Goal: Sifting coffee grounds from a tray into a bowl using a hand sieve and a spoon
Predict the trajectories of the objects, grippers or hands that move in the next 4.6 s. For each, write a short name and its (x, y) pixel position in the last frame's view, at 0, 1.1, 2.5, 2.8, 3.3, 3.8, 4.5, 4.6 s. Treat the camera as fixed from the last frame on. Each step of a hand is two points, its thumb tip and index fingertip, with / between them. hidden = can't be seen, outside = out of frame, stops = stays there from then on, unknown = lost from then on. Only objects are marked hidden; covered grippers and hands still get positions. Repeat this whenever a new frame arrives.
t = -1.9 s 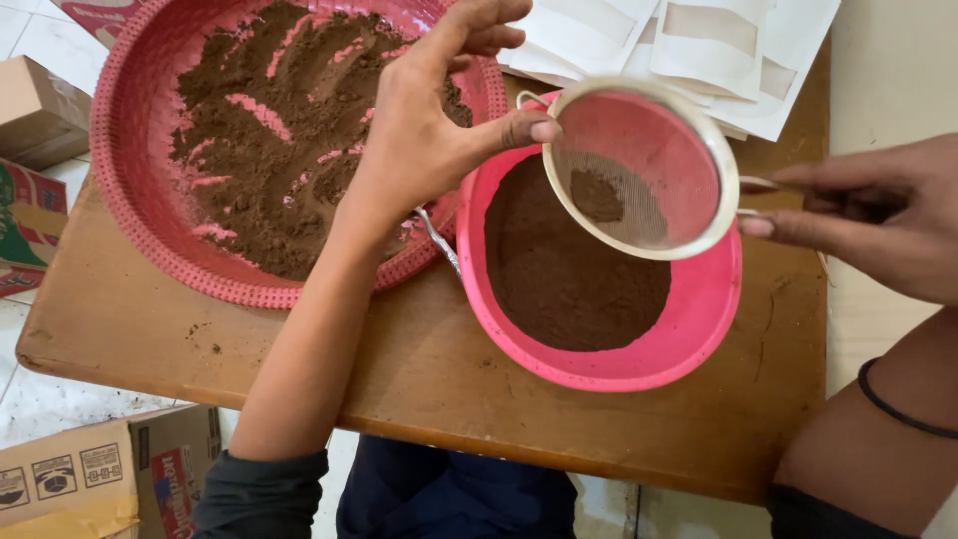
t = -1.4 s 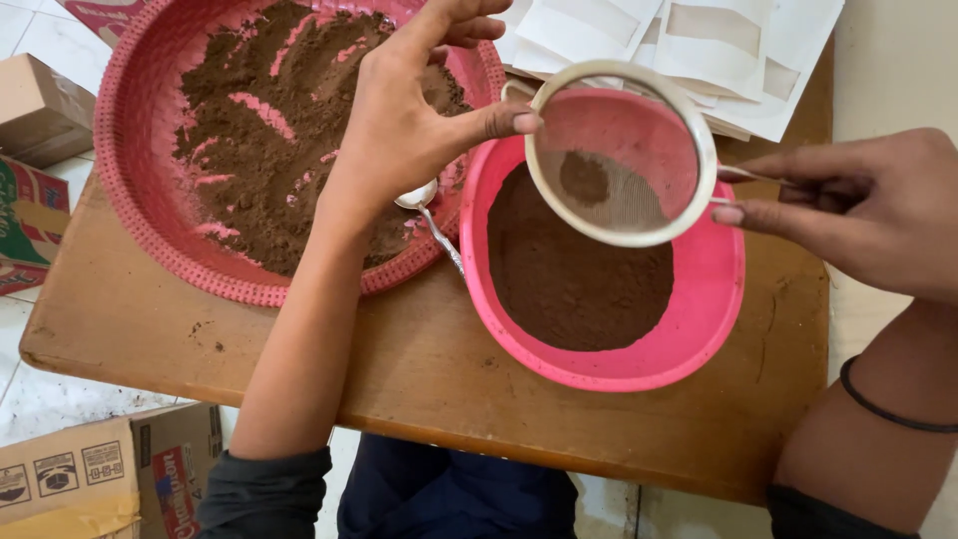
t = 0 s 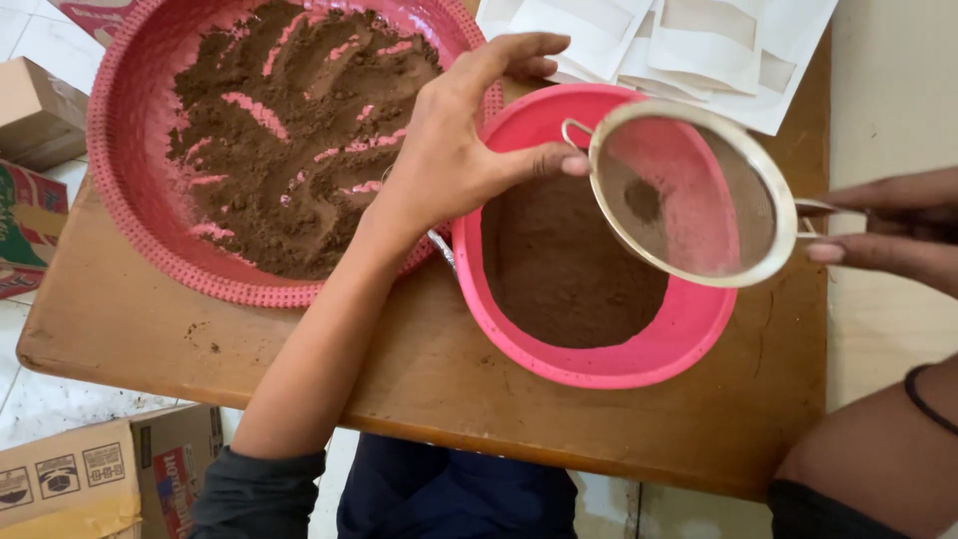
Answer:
metal hand sieve: (692, 193) (691, 180) (667, 202) (693, 190) (785, 195) (799, 196) (318, 89) (315, 153)
bright pink plastic bowl: (594, 240) (594, 240) (594, 240) (594, 240) (657, 243) (727, 237) (712, 230) (712, 230)
left hand: (588, 164)/(562, 44) (590, 172)/(566, 48) (570, 155)/(549, 47) (534, 235)/(512, 171) (643, 288)/(629, 218) (693, 297)/(653, 188) (0, 138)/outside outside
right hand: (818, 246)/(816, 192) (812, 254)/(803, 203) (800, 264)/(794, 202) (821, 264)/(826, 213) (904, 290)/(908, 248) (917, 307)/(928, 265) (471, 197)/(451, 164) (467, 204)/(443, 166)

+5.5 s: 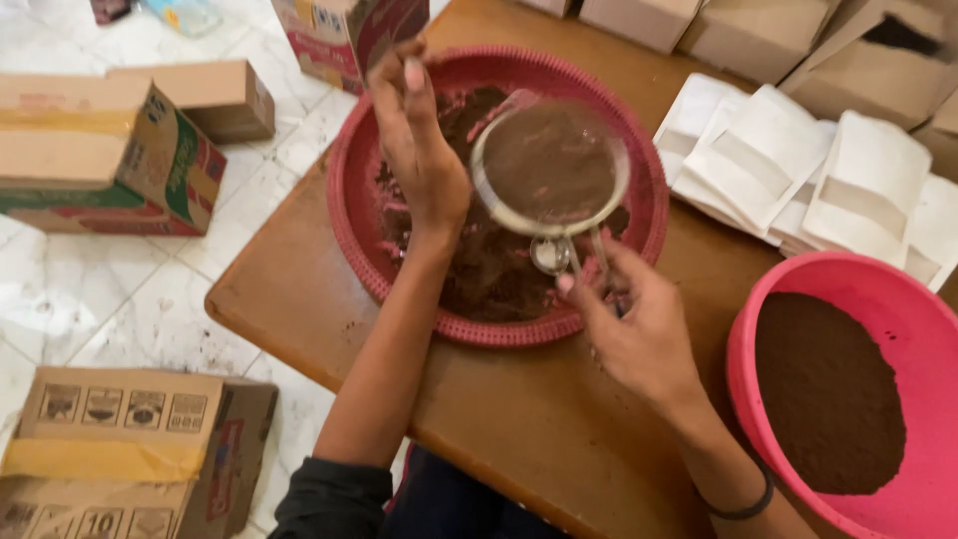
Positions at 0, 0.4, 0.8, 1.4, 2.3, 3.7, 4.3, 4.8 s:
metal hand sieve: (549, 168) (543, 175) (551, 174) (542, 187) (599, 177) (429, 120) (393, 120) (402, 121)
metal spoon: (563, 265) (563, 265) (563, 265) (563, 265) (563, 265) (563, 265) (589, 271) (580, 248)
left hand: (414, 84)/(422, 48) (450, 90)/(450, 61) (453, 90)/(453, 65) (488, 115)/(467, 96) (567, 252)/(612, 229) (379, 169)/(408, 179) (343, 173)/(380, 187) (342, 170)/(391, 193)
right hand: (558, 288)/(563, 253) (568, 277)/(565, 247) (565, 285)/(561, 261) (573, 285)/(561, 276) (622, 257)/(574, 264) (605, 301)/(647, 286) (610, 262)/(610, 242) (569, 208)/(588, 231)

